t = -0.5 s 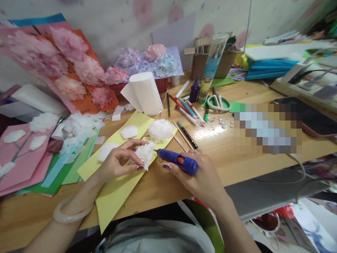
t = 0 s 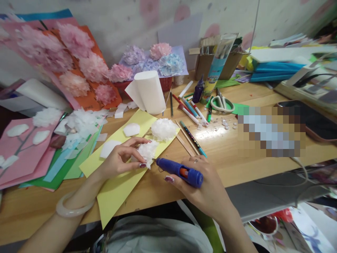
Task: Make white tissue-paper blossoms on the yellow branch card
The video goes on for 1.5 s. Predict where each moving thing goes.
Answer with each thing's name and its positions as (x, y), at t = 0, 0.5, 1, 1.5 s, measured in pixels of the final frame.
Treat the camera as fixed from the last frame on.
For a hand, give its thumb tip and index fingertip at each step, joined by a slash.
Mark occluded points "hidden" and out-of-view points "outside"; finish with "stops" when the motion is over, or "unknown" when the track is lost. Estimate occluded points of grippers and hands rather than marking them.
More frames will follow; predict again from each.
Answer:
right hand: (164, 174)/(174, 178) (167, 171)/(180, 179) (170, 166)/(187, 179) (167, 169)/(185, 180)

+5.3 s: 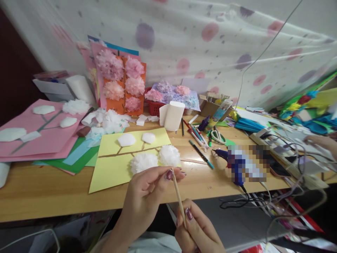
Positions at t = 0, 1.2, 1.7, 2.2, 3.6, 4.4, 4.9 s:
wooden stick: (179, 197) (193, 200) (243, 210) (305, 221) hidden (196, 177) (198, 176)
left hand: (171, 171)/(181, 174) (174, 171)/(180, 181) unknown

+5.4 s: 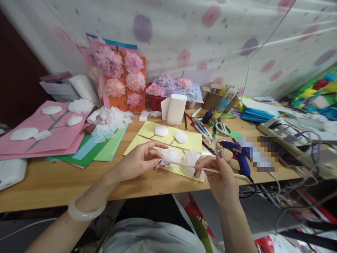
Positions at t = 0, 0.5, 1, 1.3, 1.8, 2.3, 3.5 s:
wooden stick: (205, 169) (218, 177) (217, 182) (215, 183) (209, 179) (208, 198) (180, 205)
small white tissue piece: (161, 159) (167, 162) (169, 162) (163, 164) (161, 169) (164, 171) hidden
left hand: (165, 162)/(167, 149) (168, 166)/(169, 150) (172, 166)/(174, 154) (165, 164)/(163, 147) (156, 172)/(158, 157) (159, 170)/(164, 167) (150, 169)/(153, 149)
right hand: (215, 153)/(197, 169) (235, 161)/(210, 175) (234, 164)/(207, 179) (232, 168)/(204, 180) (214, 164)/(194, 171) (215, 182)/(190, 190) (178, 198)/(168, 195)

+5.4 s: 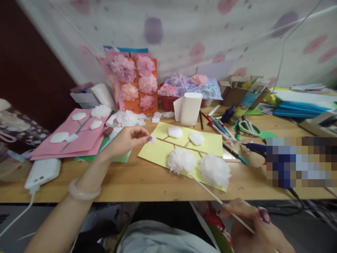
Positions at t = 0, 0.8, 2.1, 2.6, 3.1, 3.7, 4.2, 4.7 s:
wooden stick: hidden (215, 215) hidden hidden (243, 220) (221, 219) (214, 211) (234, 227)
small white tissue piece: (153, 139) (178, 171) hidden hidden hidden hidden hidden hidden
small white tissue piece: hidden hidden hidden hidden (154, 146) (185, 175) hidden hidden
left hand: (151, 138)/(149, 140) (170, 169)/(175, 162) (123, 139)/(126, 132) (124, 123)/(126, 122) (150, 145)/(149, 146) (181, 173)/(184, 173) (158, 162)/(164, 144) (158, 163)/(165, 145)

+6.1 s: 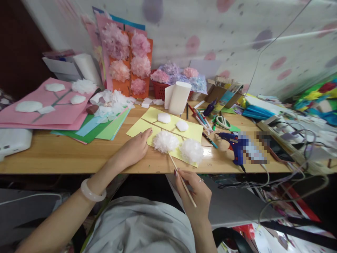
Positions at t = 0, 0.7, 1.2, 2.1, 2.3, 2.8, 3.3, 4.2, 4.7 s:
wooden stick: (182, 180) (186, 183) (201, 186) (179, 169) (180, 169) (180, 170) (178, 169) (206, 171) (208, 174)
small white tissue piece: hidden hidden (171, 158) (157, 153) (156, 154) (153, 155) (148, 152) (148, 150) hidden
left hand: (145, 142)/(152, 130) (145, 141)/(153, 129) (144, 136)/(147, 126) (161, 151)/(159, 151) (158, 152)/(159, 149) (155, 155)/(160, 147) (151, 150)/(153, 159) (152, 150)/(148, 140) (159, 151)/(153, 162)
right hand: (179, 177)/(176, 175) (183, 177)/(183, 194) (200, 181)/(195, 194) (186, 164)/(182, 182) (186, 166)/(183, 181) (185, 172)/(184, 176) (185, 174)/(182, 178) (209, 171)/(207, 184) (208, 175)/(207, 186)

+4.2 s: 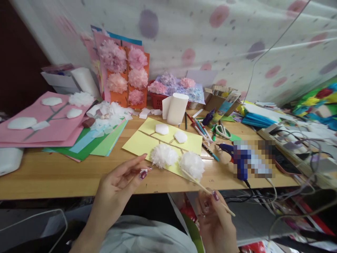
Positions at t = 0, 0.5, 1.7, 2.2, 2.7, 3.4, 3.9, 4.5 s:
wooden stick: (207, 191) (209, 194) (216, 222) (237, 213) (219, 217) (247, 226) (208, 200) (220, 195)
left hand: (147, 171)/(143, 158) (153, 179)/(147, 188) (159, 217)/(152, 212) (152, 186)/(145, 179) (134, 168)/(130, 204) (176, 186)/(176, 199) (160, 182)/(157, 179) (151, 169)/(153, 170)
right hand: (211, 193)/(209, 207) (210, 196)/(209, 207) (225, 226)/(222, 247) (248, 219)/(239, 229) (219, 216)/(204, 209) (227, 235)/outside (207, 204)/(200, 197) (231, 195)/(206, 188)

